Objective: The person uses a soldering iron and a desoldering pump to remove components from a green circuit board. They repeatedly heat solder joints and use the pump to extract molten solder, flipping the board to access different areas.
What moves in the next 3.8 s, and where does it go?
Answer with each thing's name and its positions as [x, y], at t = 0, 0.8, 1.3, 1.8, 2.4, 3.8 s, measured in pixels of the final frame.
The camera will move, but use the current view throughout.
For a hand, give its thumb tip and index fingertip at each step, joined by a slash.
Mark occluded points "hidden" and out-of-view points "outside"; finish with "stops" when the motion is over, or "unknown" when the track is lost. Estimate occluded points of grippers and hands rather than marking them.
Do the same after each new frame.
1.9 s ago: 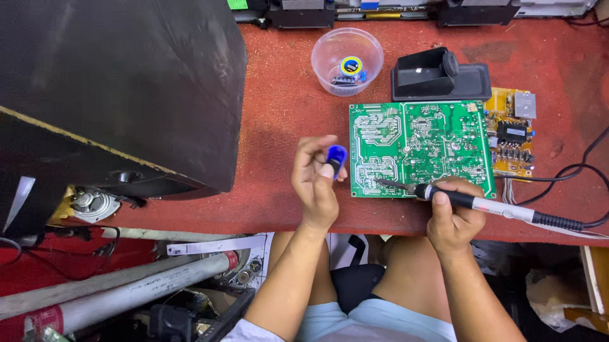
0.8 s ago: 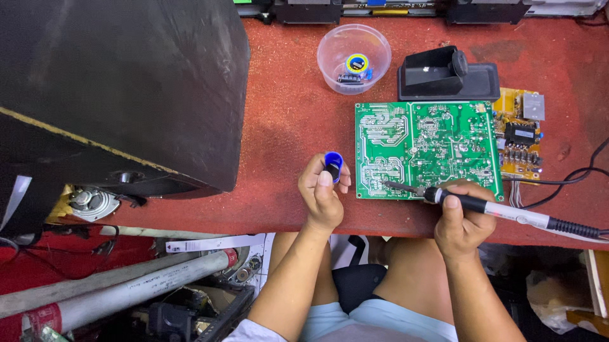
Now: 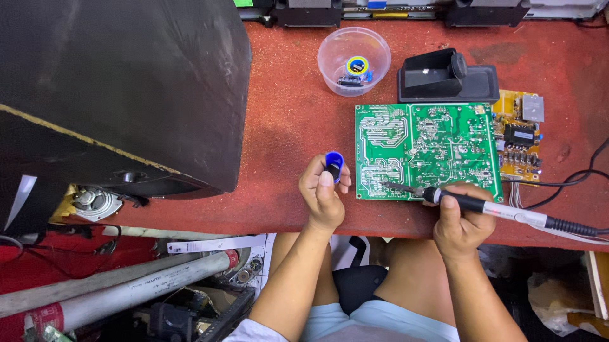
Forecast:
black and white soldering iron: [483, 206] [482, 203] [477, 161] [450, 112] [442, 107] [450, 110]
right hand: [448, 195]/[454, 192] [451, 191]/[453, 188] [446, 158]/[445, 160] [424, 124]/[421, 131] [417, 121]/[414, 128] [423, 124]/[420, 129]

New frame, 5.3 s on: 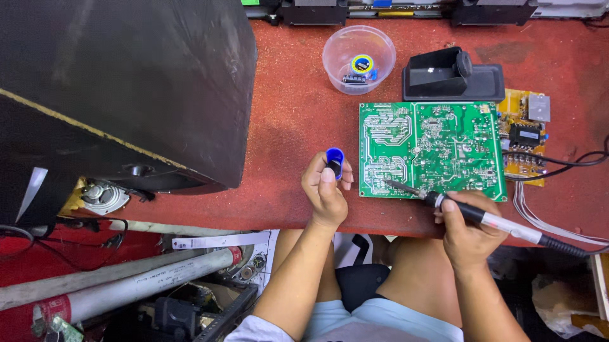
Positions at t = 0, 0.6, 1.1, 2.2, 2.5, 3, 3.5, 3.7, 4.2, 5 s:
black and white soldering iron: [483, 218] [479, 211] [486, 212] [484, 218] [485, 219] [485, 219] [484, 218] [481, 219] [476, 218] [487, 189]
left hand: [329, 170]/[348, 171] [329, 171]/[348, 171] [329, 171]/[348, 173] [326, 171]/[346, 172] [327, 170]/[346, 171] [326, 171]/[345, 171] [324, 170]/[344, 171] [323, 171]/[344, 172] [322, 170]/[342, 172] [322, 150]/[346, 157]
right hand: [448, 199]/[454, 197] [454, 199]/[456, 190] [464, 198]/[461, 196] [461, 207]/[461, 201] [461, 207]/[461, 202] [462, 207]/[462, 201] [462, 207]/[460, 200] [458, 207]/[456, 201] [452, 206]/[452, 200] [464, 175]/[459, 179]

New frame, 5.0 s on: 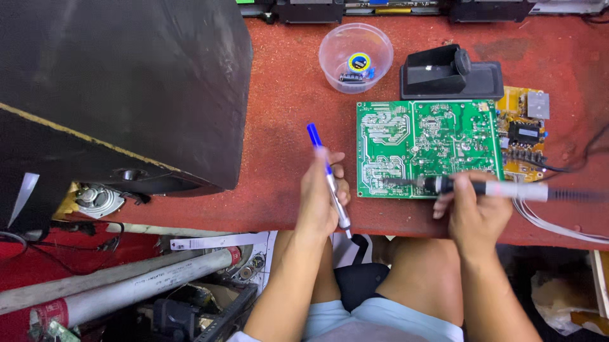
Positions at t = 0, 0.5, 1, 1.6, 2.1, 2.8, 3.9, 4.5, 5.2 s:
black and white soldering iron: [486, 188] [478, 150] [479, 147] [480, 149] [478, 148] [481, 148] [477, 147] [488, 180] [480, 181]
blue desoldering pump: [328, 177] [336, 189] stops
left hand: [318, 150]/[343, 157] [356, 181]/[355, 166] stops
right hand: [463, 174]/[457, 178] [440, 145]/[447, 151] [440, 143]/[448, 150] [442, 143]/[450, 149] [440, 143]/[447, 149] [442, 143]/[450, 149] [438, 143]/[447, 148] [453, 169]/[458, 175] [444, 171]/[449, 175]

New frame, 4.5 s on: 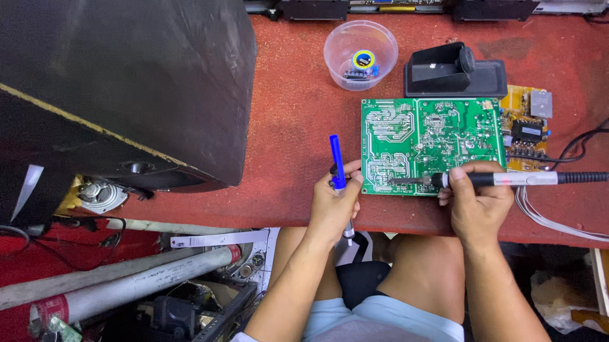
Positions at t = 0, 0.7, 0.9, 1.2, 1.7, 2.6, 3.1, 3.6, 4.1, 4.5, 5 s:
black and white soldering iron: [493, 179] [486, 179] [485, 179] [490, 178] [496, 179] [558, 196] outside outside [535, 191] [543, 192] [597, 168]
blue desoldering pump: [340, 185] [341, 185] [340, 186] [338, 186] [343, 188] [373, 225] [356, 135] [356, 187] [375, 219] [339, 167] [336, 149]
green circuit board: [433, 147] [433, 147] [433, 147] [432, 150] [432, 154] [440, 156] [462, 120] [445, 147] [431, 156] [428, 154] [434, 151]
left hand: [358, 176]/[362, 163] [359, 175]/[363, 163] [359, 174]/[364, 163] [359, 178]/[363, 169] [367, 184]/[363, 179] [383, 210]/[384, 199] [384, 136]/[376, 132] [382, 181]/[375, 171] [374, 218]/[376, 208] [362, 157]/[350, 142] [367, 144]/[364, 127]
right hand: [458, 168]/[463, 174] [449, 169]/[455, 173] [447, 168]/[454, 173] [453, 168]/[460, 172] [458, 169]/[465, 174] [526, 178]/[526, 183] outside/[596, 164] [582, 169]/[560, 172] [509, 171]/[505, 179] [518, 175]/[513, 180] [601, 151]/[570, 158]

